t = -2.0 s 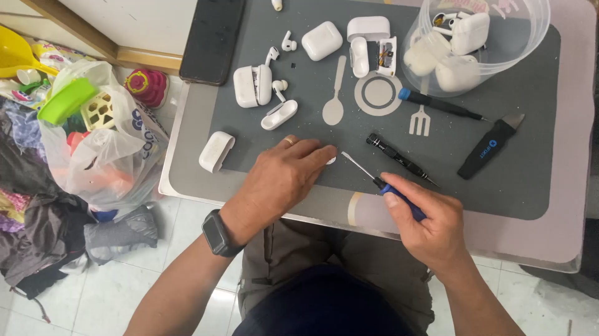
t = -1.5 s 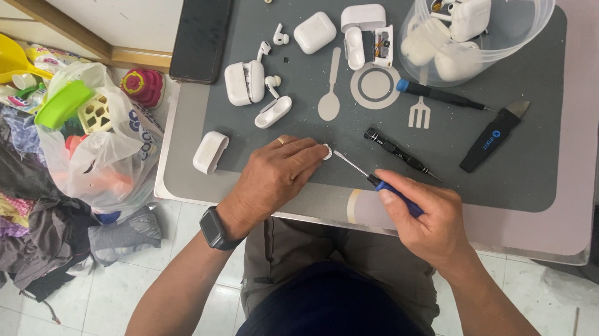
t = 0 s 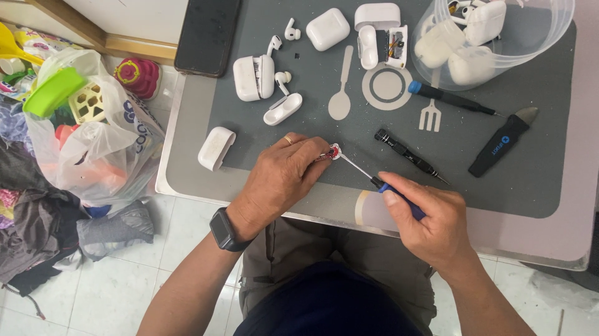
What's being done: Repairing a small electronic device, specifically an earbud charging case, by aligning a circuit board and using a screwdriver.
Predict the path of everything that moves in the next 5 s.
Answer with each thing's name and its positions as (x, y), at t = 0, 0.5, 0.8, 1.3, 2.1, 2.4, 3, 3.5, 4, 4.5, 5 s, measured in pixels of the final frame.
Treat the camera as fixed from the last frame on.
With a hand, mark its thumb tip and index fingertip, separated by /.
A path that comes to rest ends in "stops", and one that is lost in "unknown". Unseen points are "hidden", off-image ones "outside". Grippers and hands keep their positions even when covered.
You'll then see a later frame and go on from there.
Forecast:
left hand: (326, 160)/(327, 152) (326, 160)/(327, 153) (325, 160)/(325, 155) (325, 160)/(323, 156) (326, 159)/(324, 155) (328, 158)/(327, 150) (329, 161)/(333, 145) (335, 165)/(343, 151) (333, 161)/(342, 148) (341, 168)/(346, 150) (339, 170)/(347, 161)
right hand: (391, 191)/(380, 174) (387, 191)/(379, 175) (382, 194)/(378, 175) (379, 193)/(373, 177) (387, 196)/(379, 180) (389, 197)/(385, 185) (386, 197)/(378, 178) (383, 199)/(378, 181) (386, 199)/(381, 182) (385, 201)/(381, 183) (397, 204)/(387, 187)

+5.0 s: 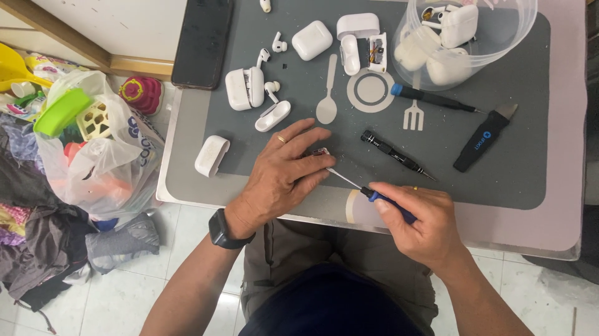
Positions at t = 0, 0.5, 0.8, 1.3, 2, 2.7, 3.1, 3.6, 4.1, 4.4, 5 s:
white charging case insert with red circuit board: (320, 153) (320, 152) (320, 152) (315, 157) (315, 157) (315, 157) (315, 157) (318, 158) (316, 159) (317, 159) (308, 161)
left hand: (327, 170)/(334, 161) (327, 169)/(330, 161) (328, 171)/(329, 163) (313, 167)/(317, 164) (338, 167)/(341, 164) (342, 165)/(345, 161) (346, 169)/(344, 162) (317, 169)/(315, 151) (312, 163)/(312, 156) (313, 163)/(316, 156) (330, 175)/(306, 140)
right hand: (384, 199)/(374, 184) (385, 200)/(376, 187) (385, 200)/(374, 186) (391, 204)/(377, 182) (384, 208)/(369, 187) (382, 208)/(366, 191) (382, 208)/(366, 189) (374, 203)/(376, 186) (363, 196)/(364, 184) (360, 196)/(362, 177) (363, 200)/(365, 181)

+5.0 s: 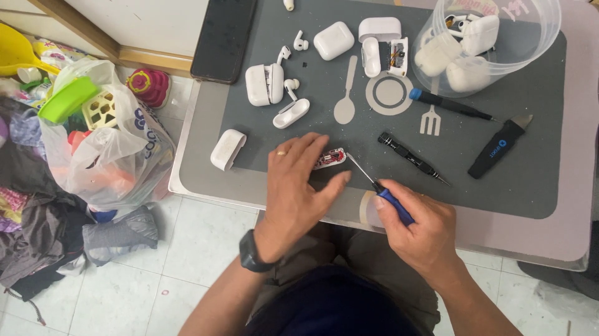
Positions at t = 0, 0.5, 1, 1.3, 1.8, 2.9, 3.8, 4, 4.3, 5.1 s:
blue-handled flathead screwdriver: (381, 190) (378, 192) (359, 196) (357, 196) (367, 193) (377, 187) (376, 188) (376, 187) (376, 188) (378, 192)
left hand: (348, 174)/(327, 138) (321, 175)/(310, 147) (317, 168)/(315, 154) (315, 170)/(317, 153) (319, 173)/(311, 141) (335, 160)/(338, 149) (334, 160)/(337, 149) (335, 161)/(338, 150) (334, 162)/(344, 149) (339, 162)/(345, 156)
right hand: (379, 200)/(382, 181) (379, 200)/(380, 187) (360, 202)/(360, 189) (357, 206)/(357, 186) (368, 199)/(364, 181) (375, 194)/(377, 178) (373, 193)/(375, 177) (373, 194)/(375, 176) (372, 195)/(373, 176) (376, 199)/(380, 180)

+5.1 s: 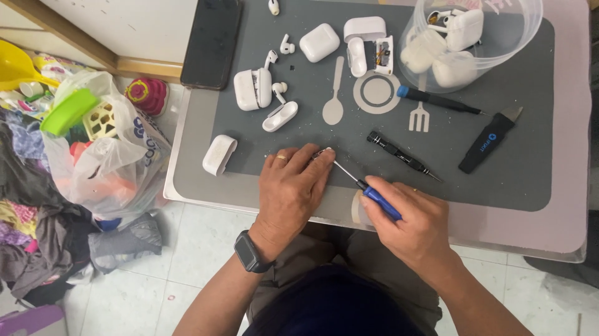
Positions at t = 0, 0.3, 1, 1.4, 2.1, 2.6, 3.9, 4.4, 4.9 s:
blue-handled flathead screwdriver: (367, 189) (366, 189) (366, 190) (366, 189) (366, 190) (366, 188) (377, 198) hidden hidden
black precision screwdriver: (402, 155) (402, 155) (322, 109) (307, 142) (315, 141) (317, 140) (320, 140) (316, 139) (325, 137)
left hand: (328, 161)/(333, 154) (330, 156)/(342, 137) (309, 115)/(325, 99) (311, 139)/(304, 136) (322, 138)/(313, 136) (324, 137)/(314, 137) (332, 138)/(319, 138) (338, 144)/(321, 143) (347, 145)/(344, 129)
right hand: (365, 196)/(368, 177) (367, 194)/(367, 181) (366, 197)/(367, 181) (369, 187)/(369, 181) (369, 187)/(370, 180) (370, 186)/(370, 180) (382, 204)/(381, 192) (354, 166)/(353, 126) (336, 146)/(349, 156)

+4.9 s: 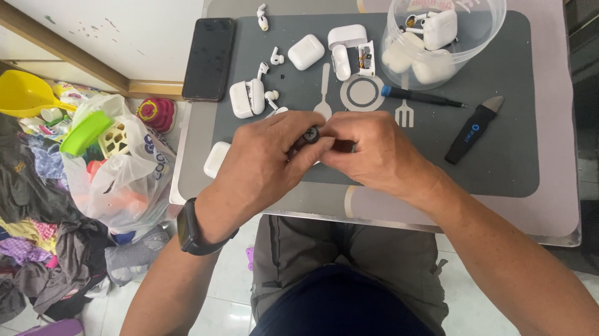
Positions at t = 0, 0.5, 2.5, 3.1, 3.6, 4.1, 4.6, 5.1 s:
black precision screwdriver: (312, 136) (320, 137) hidden (303, 150) (341, 144) (324, 141) stops
white charging case insert with red circuit board: (310, 155) (304, 152) (286, 168) (299, 164) (307, 158) (303, 161) (307, 164) (326, 158)
left hand: (327, 140)/(323, 126) (330, 139)/(328, 126) (444, 100)/outside (297, 171)/(289, 149) (302, 168)/(294, 144) (299, 171)/(293, 155) (301, 171)/(304, 155) (319, 172)/(316, 162)
right hand: (322, 144)/(334, 153) (334, 141)/(340, 146) (310, 145)/(297, 142) (302, 156)/(272, 124) (359, 146)/(354, 132) (312, 163)/(304, 151) (317, 160)/(304, 156) (332, 167)/(319, 127)

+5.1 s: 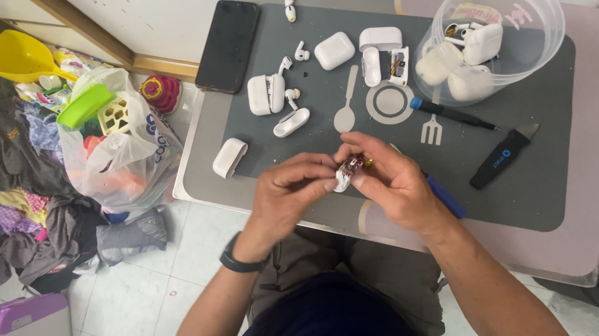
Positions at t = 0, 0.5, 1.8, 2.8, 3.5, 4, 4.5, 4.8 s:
blue-handled flathead screwdriver: (431, 182) (431, 182) (431, 185) (363, 214) (364, 221) (399, 221) (367, 246) (368, 238)
white charging case insert with red circuit board: (349, 172) (344, 163) (335, 178) (334, 178) (330, 177) (334, 193) (338, 197) (338, 192)
left hand: (341, 187)/(339, 175) (345, 180)/(338, 162) (336, 196)/(337, 187) (340, 197)/(335, 162) (331, 193)/(332, 165) (334, 217)/(331, 178) (337, 226)/(331, 185) (346, 222)/(337, 181)
right hand: (354, 181)/(345, 138) (352, 175)/(346, 129) (431, 189)/(432, 173) (369, 215)/(364, 215) (368, 221)/(364, 217) (373, 228)/(377, 211) (347, 227)/(347, 217) (345, 225)/(341, 213)

